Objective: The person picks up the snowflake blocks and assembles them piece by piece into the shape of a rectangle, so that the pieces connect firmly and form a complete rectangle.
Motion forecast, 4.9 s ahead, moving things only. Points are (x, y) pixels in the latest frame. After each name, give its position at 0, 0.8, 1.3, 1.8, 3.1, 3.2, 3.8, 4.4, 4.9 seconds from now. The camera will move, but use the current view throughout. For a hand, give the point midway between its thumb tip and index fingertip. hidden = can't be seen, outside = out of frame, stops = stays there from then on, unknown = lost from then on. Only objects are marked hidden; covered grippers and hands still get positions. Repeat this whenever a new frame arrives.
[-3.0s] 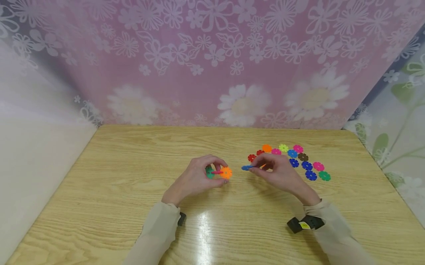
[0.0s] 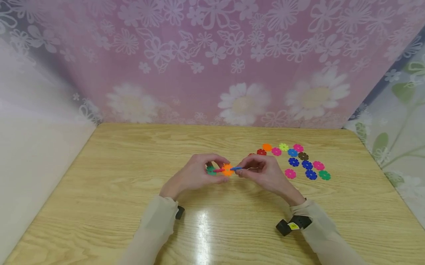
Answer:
light blue snowflake block: (236, 169) (235, 176) (232, 174) (227, 170) (225, 172) stops
pink snowflake block: (290, 174) (290, 174) (290, 174) hidden (290, 173) (290, 173) (290, 175) (285, 175) (269, 176)
left hand: (233, 172) (232, 176) (233, 177) (228, 173) (225, 173) (225, 174) (227, 174) stops
right hand: (243, 170) (243, 178) (249, 175) (277, 171) (296, 175) (295, 175) (294, 177) (288, 175) (273, 174)

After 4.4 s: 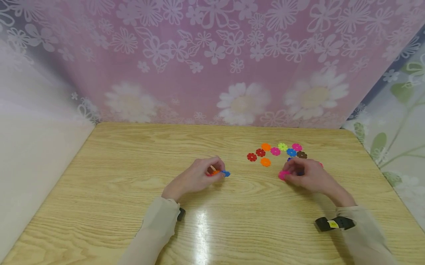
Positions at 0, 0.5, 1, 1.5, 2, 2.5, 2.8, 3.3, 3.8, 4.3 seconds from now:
pink snowflake block: (284, 175) (268, 176) (254, 175) (244, 175) (238, 176) (237, 177) (236, 176) (235, 176) (233, 176) (231, 176)
right hand: (287, 175) (272, 174) (260, 173) (251, 173) (246, 175) (244, 175) (243, 173) (241, 173) (241, 173) (262, 166)

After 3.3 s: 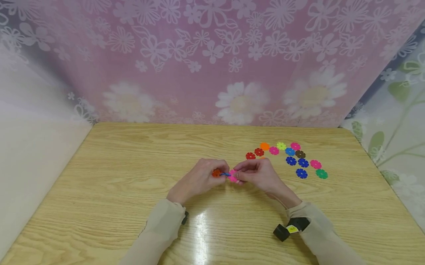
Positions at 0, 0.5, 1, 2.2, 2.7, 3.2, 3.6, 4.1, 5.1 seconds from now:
orange snowflake block: hidden hidden hidden (264, 161) (266, 163) (266, 165) (261, 166) (251, 169) (236, 172)
right hand: (239, 173) (240, 172) (261, 165) (269, 163) (272, 163) (273, 166) (268, 167) (259, 171) (244, 173)

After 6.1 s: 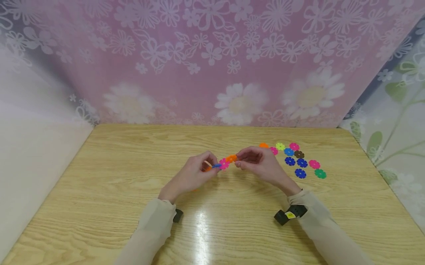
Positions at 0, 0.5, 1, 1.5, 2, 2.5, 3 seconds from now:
multicolored snowflake block chain: (207, 170) (208, 185) (207, 182) (210, 188) (215, 188) (217, 189) (218, 190)
pink snowflake block: (224, 164) (226, 164) (224, 165) (216, 163) (210, 163) (215, 163) (217, 164)
orange snowflake block: (231, 158) (232, 157) (229, 158) (219, 156) (210, 155) (215, 156) (218, 157)
left hand: (223, 169) (226, 169) (231, 158) (220, 154) (213, 154) (217, 154) (221, 155)
right hand: (241, 161) (241, 159) (239, 160) (253, 154) (260, 156) (254, 156) (258, 159)

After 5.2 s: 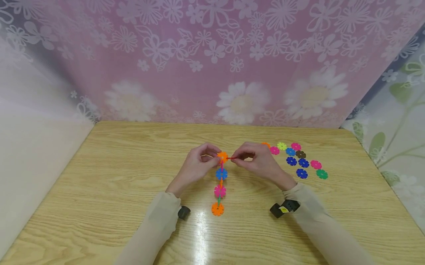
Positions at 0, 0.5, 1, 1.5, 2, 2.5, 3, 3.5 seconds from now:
right hand: (236, 160) (235, 161) (235, 161) (253, 154) (263, 152) stops

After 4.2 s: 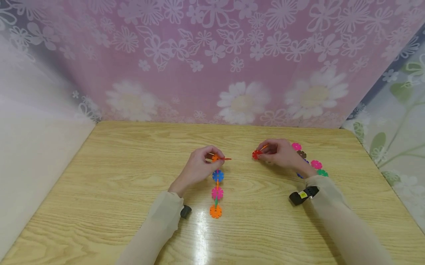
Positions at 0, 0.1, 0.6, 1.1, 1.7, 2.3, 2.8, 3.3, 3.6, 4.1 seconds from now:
red snowflake block: (256, 155) (256, 154) (248, 156) (240, 159) (236, 160) (235, 160) stops
right hand: (262, 154) (261, 154) (254, 155) (246, 157) (243, 158) (240, 158) (260, 153) (276, 154) stops

